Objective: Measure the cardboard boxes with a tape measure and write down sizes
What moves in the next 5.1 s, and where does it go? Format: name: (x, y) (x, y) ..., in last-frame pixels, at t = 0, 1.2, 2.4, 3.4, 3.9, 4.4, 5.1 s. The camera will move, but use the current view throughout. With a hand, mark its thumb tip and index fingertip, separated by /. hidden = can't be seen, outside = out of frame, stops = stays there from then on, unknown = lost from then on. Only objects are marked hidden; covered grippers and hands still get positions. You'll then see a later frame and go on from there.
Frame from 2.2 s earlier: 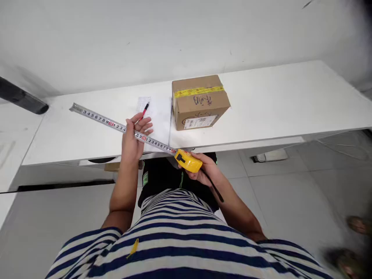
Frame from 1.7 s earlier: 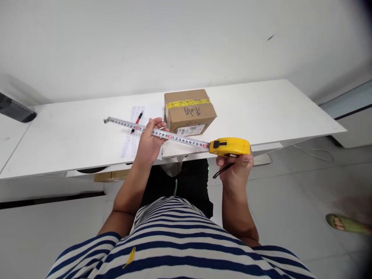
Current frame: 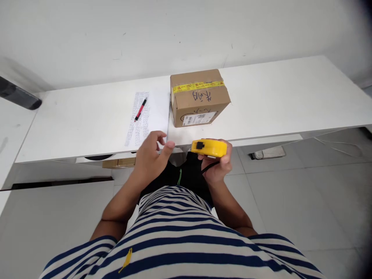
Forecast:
yellow tape measure: (209, 148) (246, 69) (214, 124) (210, 106) (238, 117) (242, 111) (234, 84)
cardboard box with yellow tape: (199, 98) (199, 98) (199, 98) (194, 99) (198, 99) (199, 110) (199, 110)
left hand: (174, 141)/(168, 144) (172, 87)/(164, 96) (202, 41)/(196, 52) (207, 61)/(198, 75) (194, 81)/(186, 73) unknown
right hand: (225, 155)/(215, 143) (244, 69)/(249, 56) (203, 125)/(225, 103) (198, 105)/(215, 85) (254, 116)/(244, 105) (268, 104)/(245, 98) (236, 99)/(247, 65)

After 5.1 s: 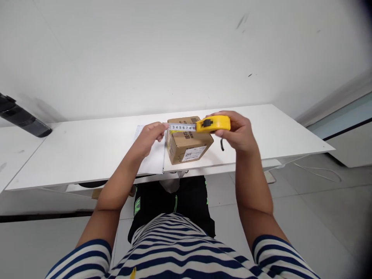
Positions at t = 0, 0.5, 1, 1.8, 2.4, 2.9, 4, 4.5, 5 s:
yellow tape measure: (213, 124) (218, 118) (219, 120) (235, 122) (235, 152) (222, 136) (217, 144) hidden hidden
cardboard box with yellow tape: (188, 141) (188, 141) (188, 141) (188, 141) (193, 141) (201, 130) stops
red and black pen: (144, 137) (144, 137) (144, 137) (144, 137) (144, 137) (144, 137) (148, 149) (165, 155) (169, 158)
left hand: (170, 127)/(161, 138) (172, 128)/(166, 128) (175, 127)/(168, 129) (165, 118)/(161, 126) (179, 157)/(168, 137) (151, 148)/(145, 139) (152, 170)/(149, 159) (155, 163)/(148, 154) (155, 162)/(148, 154)
right hand: (214, 134)/(218, 114) (220, 119)/(220, 111) (221, 119)/(221, 111) (234, 130)/(244, 110) (244, 140)/(234, 136) (225, 131)/(224, 133) (156, 141)/(153, 141) (158, 154)/(161, 161) (158, 160)/(164, 167)

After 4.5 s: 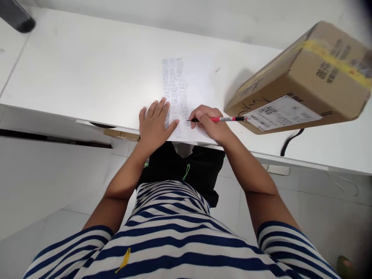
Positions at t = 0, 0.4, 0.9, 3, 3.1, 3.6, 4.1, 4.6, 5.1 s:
yellow tape measure: hidden hidden hidden hidden hidden hidden (284, 116) (301, 104) outside
cardboard box with yellow tape: (305, 84) (305, 84) (305, 84) (305, 84) (305, 84) (305, 84) (305, 84) (315, 81) (300, 96)
red and black pen: (218, 119) (214, 124) (212, 124) (218, 123) (218, 125) (189, 115) (185, 94) stops
white paper with handwriting: (187, 98) (187, 98) (187, 98) (187, 98) (187, 98) (187, 98) (187, 89) (214, 103) (214, 103)
left hand: (178, 120)/(170, 103) (179, 120)/(170, 104) (179, 121)/(171, 103) (179, 120)/(172, 104) (179, 120)/(172, 104) (173, 117)/(168, 101) (177, 95)/(174, 83) (315, 99)/(324, 41) (332, 69)/(303, 56)
right hand: (193, 111)/(189, 121) (185, 118)/(189, 129) (186, 120)/(192, 132) (189, 117)/(196, 130) (189, 117)/(196, 131) (196, 112)/(187, 102) (303, 107)/(307, 109) (295, 105)/(316, 99) outside

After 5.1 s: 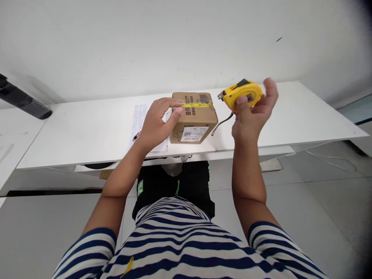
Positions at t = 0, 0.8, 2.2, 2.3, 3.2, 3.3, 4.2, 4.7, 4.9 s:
yellow tape measure: (242, 95) (255, 94) (206, 130) (204, 127) (204, 123) (204, 124) (214, 125) (209, 152) (208, 154)
cardboard box with yellow tape: (193, 117) (190, 117) (190, 117) (190, 117) (190, 117) (190, 117) (190, 117) (188, 111) (184, 112)
left hand: (183, 109)/(183, 104) (158, 90)/(155, 102) (203, 77)/(195, 77) (205, 73)/(196, 75) (201, 97)/(194, 95) (201, 97)/(194, 95) (213, 101)/(205, 97) (182, 103)/(179, 92) (161, 109)/(164, 101)
right hand: (238, 104)/(265, 77) (250, 103)/(271, 70) (197, 131)/(214, 109) (198, 129)/(213, 107) (201, 121)/(204, 108) (200, 121)/(204, 108) (203, 133)/(214, 131) (219, 138)/(217, 136) (214, 133)/(203, 137)

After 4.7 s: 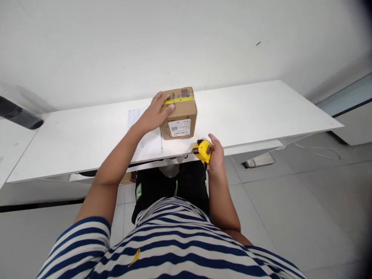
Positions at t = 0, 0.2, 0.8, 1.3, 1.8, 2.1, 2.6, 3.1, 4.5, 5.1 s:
yellow tape measure: (203, 151) (202, 153) (221, 145) (194, 130) (208, 125) (232, 95) (215, 101) stops
cardboard box with yellow tape: (179, 113) (176, 115) (186, 122) stops
left hand: (174, 106)/(170, 96) (153, 113)/(156, 105) (162, 125)/(162, 121) (186, 136)/(181, 149) (191, 131)/(175, 141) (150, 106)/(146, 117) (169, 114)/(159, 124) (169, 112)/(159, 123) (166, 114)/(160, 124) (166, 113)/(160, 123)
right hand: (211, 137)/(210, 135) (207, 133)/(196, 137) (241, 123)/(234, 118) (196, 138)/(204, 108) (192, 128)/(220, 98) (221, 92)/(235, 79) (208, 103)/(214, 94) (208, 103)/(215, 96) stops

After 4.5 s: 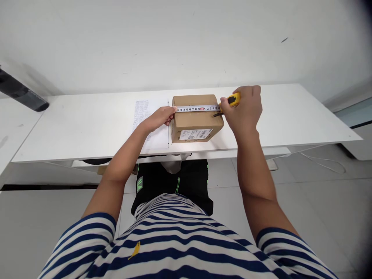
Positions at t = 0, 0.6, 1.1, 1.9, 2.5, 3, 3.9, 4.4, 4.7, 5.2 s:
yellow tape measure: (232, 101) (233, 100) (231, 161) (168, 158) (186, 127) (186, 122) stops
cardboard box with yellow tape: (196, 119) (196, 119) (196, 119) (196, 119) (219, 99) (220, 96) stops
red and black pen: (144, 125) (144, 125) (144, 125) (141, 126) (138, 127) (155, 139) (156, 135) stops
left hand: (177, 108)/(169, 117) (177, 107)/(169, 117) (185, 159)/(180, 166) (137, 132)/(137, 132) (136, 136)/(136, 135) (152, 146)/(153, 146) (157, 161)/(154, 152) stops

